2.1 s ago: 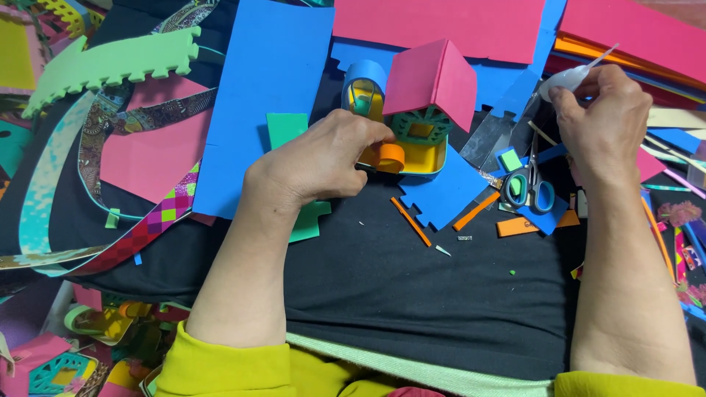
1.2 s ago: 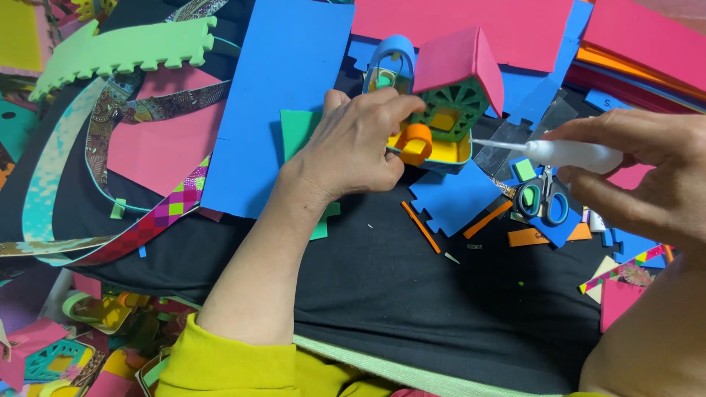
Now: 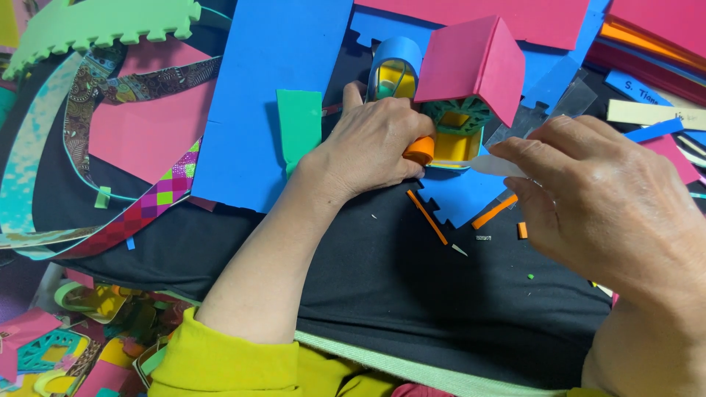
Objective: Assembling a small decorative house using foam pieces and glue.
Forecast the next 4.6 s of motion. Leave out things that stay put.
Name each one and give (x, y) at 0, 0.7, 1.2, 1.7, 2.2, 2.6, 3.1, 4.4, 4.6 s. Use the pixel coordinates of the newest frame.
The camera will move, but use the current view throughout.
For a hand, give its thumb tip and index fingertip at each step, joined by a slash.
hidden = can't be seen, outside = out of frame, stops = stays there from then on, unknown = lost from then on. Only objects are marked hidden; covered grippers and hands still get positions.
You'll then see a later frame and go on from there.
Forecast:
white glue bottle with long nozzle: (499, 167) (469, 175) (456, 187) (459, 191) (469, 181) (464, 179) (461, 179) (569, 172) (568, 170)
right hand: (524, 179)/(499, 146) (489, 196)/(478, 165) (478, 211)/(460, 180) (477, 211)/(464, 183) (485, 195)/(481, 173) (483, 193)/(478, 175) (490, 191)/(481, 179) (542, 175)/(545, 152) (543, 176)/(543, 152)

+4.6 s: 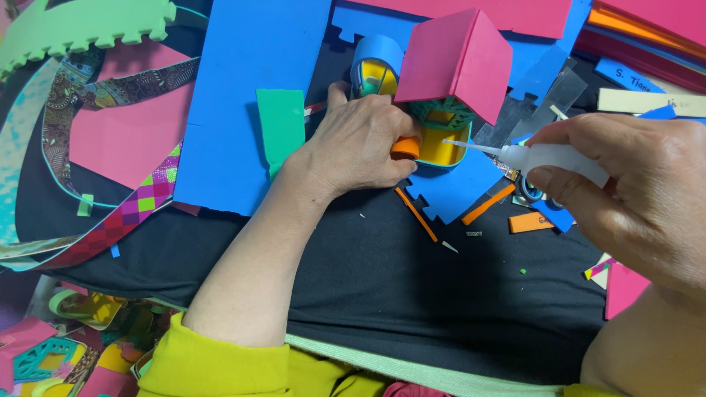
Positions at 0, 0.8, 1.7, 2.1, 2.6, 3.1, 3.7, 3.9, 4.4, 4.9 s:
white glue bottle with long nozzle: (555, 162) (551, 162) (551, 159) (552, 157) (489, 165) (446, 162) (438, 162) (437, 163) (435, 159) (426, 159)
left hand: (411, 159)/(411, 146) (414, 159)/(409, 144) (413, 157)/(416, 145) (400, 162)/(411, 131) (369, 151)/(393, 124) (371, 150)/(384, 138) (374, 144)/(385, 144) stops
right hand: (529, 169)/(529, 144) (526, 173)/(532, 150) (528, 171)/(534, 147) (526, 169)/(532, 145) (488, 174)/(488, 145) (465, 172)/(463, 146) (461, 167)/(462, 153) (461, 162)/(465, 157) (457, 158)/(463, 153) (478, 159)/(456, 158)

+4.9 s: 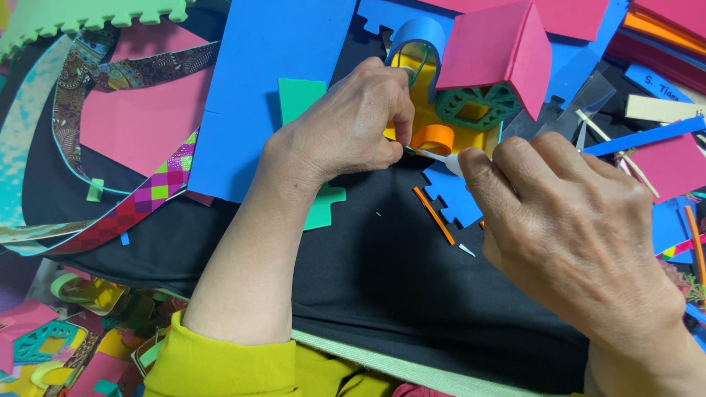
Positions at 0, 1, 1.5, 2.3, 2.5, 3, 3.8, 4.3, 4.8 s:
white glue bottle with long nozzle: (453, 163) (472, 167) (543, 160) outside outside (671, 56) (642, 71) (649, 72) (649, 72)
foam house with pink roof on yellow base: (461, 88) (470, 87) (476, 90) (480, 89) (481, 89) (462, 107) stops
left hand: (398, 145)/(401, 146) (402, 146)/(400, 147) (410, 145)/(401, 148) (412, 162)/(423, 121) (412, 161)/(421, 126) (419, 169)/(420, 123) (438, 51)/(382, 87) (382, 2)/outside (420, 45)/(410, 29)
right hand: (509, 166)/(487, 164) (485, 172)/(490, 150) (528, 166)/(542, 128) outside outside (657, 56)/(698, 36) (667, 57)/outside (507, 171)/(512, 144) (484, 187)/(483, 143)

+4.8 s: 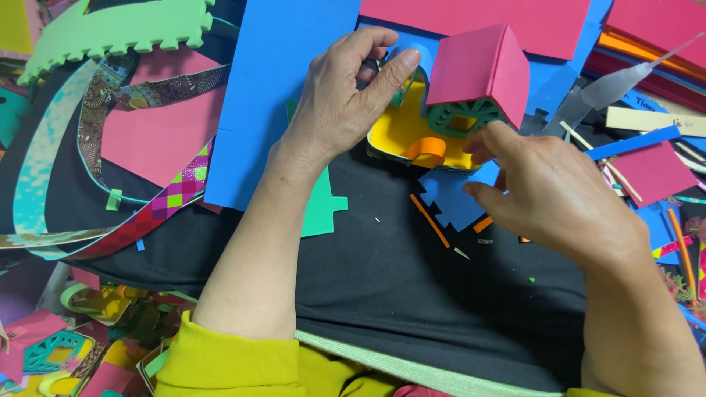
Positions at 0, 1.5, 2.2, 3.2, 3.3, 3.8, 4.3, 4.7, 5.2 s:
thin strip, cream with pink patterned side: (602, 160) (602, 160) (602, 160) (602, 160) (602, 160) (595, 155) (625, 160) (696, 180) (652, 134)
small pink foam square: (653, 172) (653, 172) (653, 172) (653, 172) (653, 172) (653, 172) (669, 194) outside outside
left hand: (411, 63)/(403, 49) (372, 15)/(370, 17) (356, 73)/(348, 55) (383, 39)/(360, 17) (388, 41)/(365, 20) (411, 48)/(387, 19) (400, 29)/(376, 3) (386, 19)/(371, 6) (530, 216)/(549, 200)
right hand: (474, 190)/(473, 149) (535, 113)/(542, 101) (646, 147)/(643, 128) outside outside (626, 163)/(619, 164) (645, 165)/(645, 174) outside/(698, 175) (681, 154)/(665, 145)

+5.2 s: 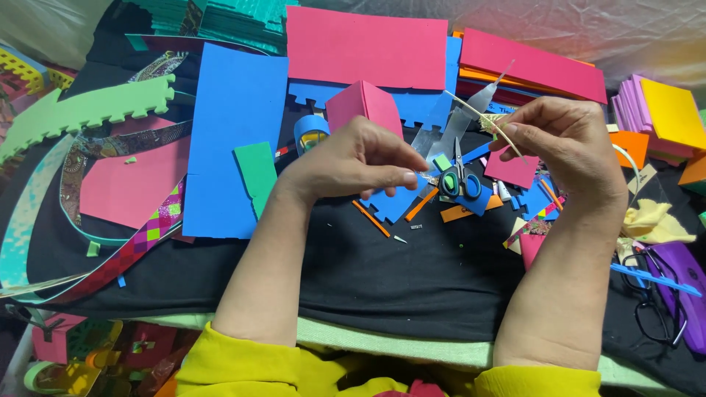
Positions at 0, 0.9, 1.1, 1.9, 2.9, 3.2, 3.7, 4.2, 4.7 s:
small scissors with blue handles: (459, 176) (459, 176) (459, 176) (459, 176) (456, 150) (449, 147) (449, 168) (452, 179) (452, 179)
thin strip, cream with pink patterned side: (485, 119) (446, 122) (458, 128) (480, 229) stops
small pink and green flower sprig: (431, 180) (444, 170) (443, 164) (431, 144) (420, 133) (428, 131) (425, 130) (427, 130) (445, 134)
left hand: (415, 178)/(429, 168) (451, 170)/(459, 150) (449, 168)/(455, 151) (436, 159)/(447, 132) (415, 153)/(421, 117) (416, 153)/(422, 108) (415, 150)/(423, 104) (419, 152)/(426, 108) (438, 152)/(437, 122)
right hand: (504, 128)/(498, 126) (451, 141)/(448, 121) (459, 132)/(459, 127) (533, 166)/(534, 171) (452, 198)/(448, 195) (445, 195)/(453, 191) (458, 195)/(454, 193) (452, 183)/(447, 184) (450, 147)/(446, 142)

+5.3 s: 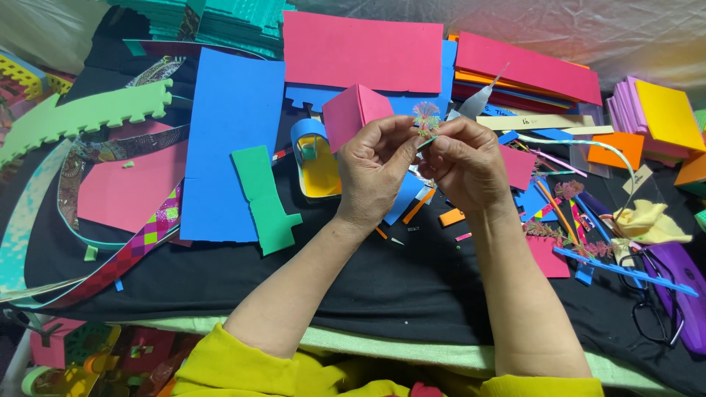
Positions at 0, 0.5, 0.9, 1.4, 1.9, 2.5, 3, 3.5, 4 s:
small pink and green flower sprig: (427, 121) (423, 123) (422, 115) (423, 112) (448, 138) (456, 151) (453, 148) (423, 141) (416, 140)
left hand: (423, 137)/(414, 117) (414, 134)/(408, 110) (426, 138)/(411, 107) (412, 130)/(401, 105) (428, 145)/(408, 99) (431, 160)/(417, 103) (435, 147)/(417, 108) (440, 152)/(423, 113) (424, 141)/(422, 129)
right hand: (437, 140)/(434, 133) (431, 125)/(430, 120) (436, 120)/(435, 117) (433, 123)/(423, 114) (441, 152)/(431, 133) (441, 168)/(431, 150) (442, 150)/(440, 140) (425, 137)/(427, 127) (422, 138)/(421, 128)

